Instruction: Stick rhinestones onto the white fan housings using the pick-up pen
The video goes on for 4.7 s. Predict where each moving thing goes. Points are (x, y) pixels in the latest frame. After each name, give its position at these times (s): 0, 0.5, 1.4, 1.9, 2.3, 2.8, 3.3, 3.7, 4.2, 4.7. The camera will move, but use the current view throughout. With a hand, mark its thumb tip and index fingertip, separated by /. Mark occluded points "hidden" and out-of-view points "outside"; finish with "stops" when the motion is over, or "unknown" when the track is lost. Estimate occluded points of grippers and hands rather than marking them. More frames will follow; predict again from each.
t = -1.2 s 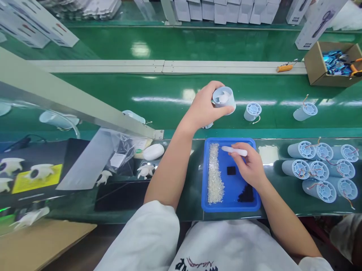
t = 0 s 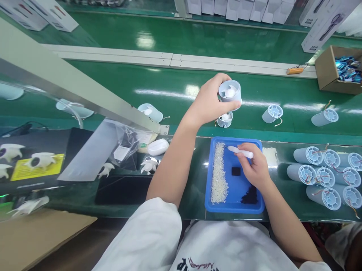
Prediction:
white pick-up pen: (240, 151) (259, 151) (267, 143) (264, 143) (264, 144) (242, 168) (282, 144) (280, 144) (258, 147) (260, 147)
pale blue-white fan housing: (230, 93) (220, 96) (215, 112) stops
pale blue-white fan housing: (225, 119) (225, 119) (242, 118) (245, 103) (249, 101) (251, 99) (265, 113) (266, 114) (267, 126) (270, 128)
left hand: (236, 105)/(232, 88) (224, 108)/(221, 92) (241, 128)/(247, 116) (247, 112)/(243, 102) (250, 108)/(242, 98) (241, 88)/(238, 94) (256, 103)/(258, 106) (258, 107)/(257, 110) (261, 102)/(243, 123) (264, 104)/(246, 126)
right hand: (239, 153)/(237, 151) (254, 146)/(254, 151) (263, 139)/(262, 144) (260, 141)/(259, 146) (260, 141)/(260, 146) (237, 168)/(241, 171) (281, 149)/(285, 143) (279, 148)/(279, 142) (255, 153)/(245, 146) (259, 153)/(247, 145)

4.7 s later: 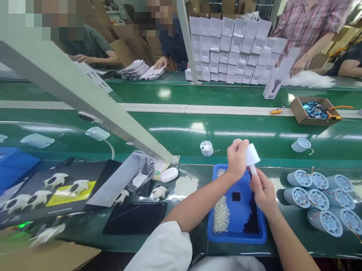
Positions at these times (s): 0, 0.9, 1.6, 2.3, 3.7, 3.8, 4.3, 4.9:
white pick-up pen: (253, 170) (265, 164) (240, 171) (241, 172) (241, 174) (241, 173) (241, 174) (244, 180)
pale blue-white fan housing: (215, 145) (215, 145) (215, 145) (215, 145) (215, 145) (215, 145) (215, 145) (227, 144)
pale blue-white fan housing: (251, 154) (253, 147) (276, 148) stops
pale blue-white fan housing: (206, 148) (206, 148) (207, 145) hidden (220, 128) (216, 127) (212, 140) hidden
left hand: (248, 138)/(239, 154) (254, 158)/(257, 148) (208, 151)/(209, 139) (229, 146)/(220, 143) (226, 123)/(222, 126) (224, 124)/(219, 124) (213, 146)/(215, 138) (237, 148)/(231, 140)
right hand: (252, 175)/(243, 170) (262, 168)/(263, 163) (238, 170)/(238, 168) (238, 170)/(239, 171) (238, 172)/(239, 174) (239, 172)/(239, 172) (239, 172)/(239, 173) (239, 176)/(242, 180)

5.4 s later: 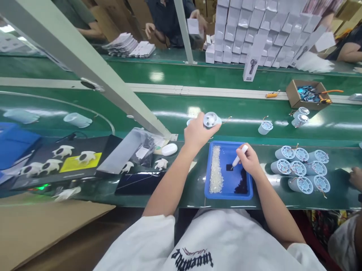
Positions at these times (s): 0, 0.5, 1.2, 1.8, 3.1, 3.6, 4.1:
white pick-up pen: (240, 156) (242, 152) (238, 144) (235, 147) (251, 152) stops
pale blue-white fan housing: (212, 120) (187, 148) (184, 146) stops
pale blue-white fan housing: (190, 122) (190, 122) (206, 124) (213, 118) (184, 144) (187, 146) (190, 147)
left hand: (219, 125)/(208, 123) (193, 149)/(183, 149) (210, 132)/(207, 121) (223, 124)/(216, 114) (185, 144)/(184, 143) (187, 145)/(189, 142) (191, 146)/(190, 144)
right hand: (235, 150)/(238, 154) (238, 147)/(242, 151) (236, 142)/(236, 144) (233, 145)/(233, 148) (248, 148)/(249, 153) stops

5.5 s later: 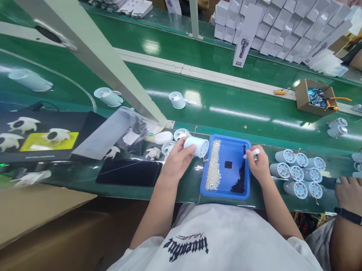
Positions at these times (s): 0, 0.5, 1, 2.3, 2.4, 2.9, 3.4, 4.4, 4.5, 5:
white pick-up pen: (252, 154) (222, 183) (220, 184) (237, 171) (240, 170) (246, 163) (248, 178) (236, 184) (238, 168) (243, 170)
pale blue-white fan housing: (196, 146) (185, 150) (177, 154) (181, 160) (183, 160) (191, 160) (212, 163) (230, 161) (235, 148) (221, 110)
pale blue-white fan housing: (177, 99) (177, 99) (177, 99) (177, 99) (177, 99) (177, 99) (177, 99) (177, 99) (177, 99) (211, 102)
left hand: (197, 144)/(193, 140) (186, 145)/(183, 142) (179, 148)/(175, 149) (182, 150)/(182, 152) (184, 150)/(183, 153) (191, 152)/(192, 151) (212, 157)/(207, 160) (225, 140)/(210, 141) (232, 126)/(214, 121) (218, 121)/(222, 109)
right hand: (248, 149)/(249, 153) (220, 184)/(219, 184) (217, 186)/(216, 185) (234, 168)/(236, 170) (239, 167)/(239, 170) (252, 158)/(248, 159) (251, 183)/(251, 176) (234, 192)/(220, 182) (237, 176)/(228, 167) (238, 168)/(238, 169)

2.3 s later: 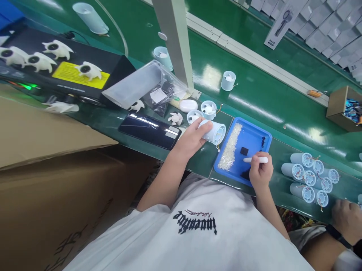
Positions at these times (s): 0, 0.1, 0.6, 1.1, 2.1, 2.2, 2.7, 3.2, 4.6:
white pick-up pen: (256, 160) (259, 160) (269, 155) (273, 168) (267, 169) (268, 156) (260, 161) (254, 161) (273, 158)
pale blue-white fan housing: (213, 132) (214, 133) (222, 134) (240, 143) (267, 141) (271, 133) (251, 97) hidden (294, 119)
pale blue-white fan housing: (228, 81) (228, 81) (228, 81) (228, 81) (228, 81) (228, 81) (255, 87) (274, 91) (249, 128)
left hand: (216, 122)/(210, 125) (217, 123)/(210, 127) (226, 126)/(220, 127) (246, 137)/(233, 140) (276, 121)/(253, 119) (280, 110)/(258, 101) (243, 107)/(251, 96) (274, 89)/(264, 88) (241, 122)/(232, 120)
right hand: (254, 157)/(254, 159) (259, 157)/(258, 160) (278, 152)/(271, 151) (275, 174)/(278, 167) (265, 175)/(253, 163) (265, 163)/(258, 152) (256, 157)/(255, 159) (250, 159)/(251, 162) (267, 157)/(272, 154)

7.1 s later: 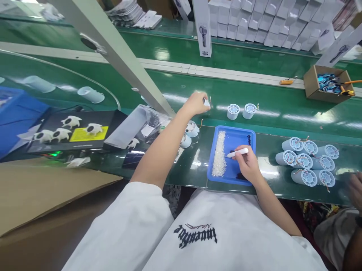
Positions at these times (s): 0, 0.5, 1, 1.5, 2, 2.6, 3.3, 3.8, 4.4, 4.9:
white pick-up pen: (238, 153) (244, 157) (249, 160) (239, 152) (252, 150) (260, 157) (235, 154) (237, 151) (239, 147) (238, 154)
pale blue-white fan housing: (206, 102) (199, 108) (196, 118) (204, 119) (222, 129) (234, 132) (235, 133) (252, 150) (240, 116) (239, 114)
left hand: (208, 111)/(208, 103) (212, 105)/(206, 99) (207, 115)/(199, 111) (207, 115)/(206, 117) (224, 129)/(223, 126) (234, 130)/(227, 132) (226, 119)/(219, 136) (227, 137)/(222, 162) (249, 112)/(235, 109) (240, 124)/(244, 114)
right hand: (236, 152)/(235, 151) (239, 157)/(241, 158) (244, 158)/(246, 163) (236, 154)/(237, 155) (251, 154)/(255, 149) (257, 160)/(263, 155) (235, 159)/(235, 162) (239, 176)/(230, 185) (239, 154)/(234, 151) (235, 152)/(236, 153)

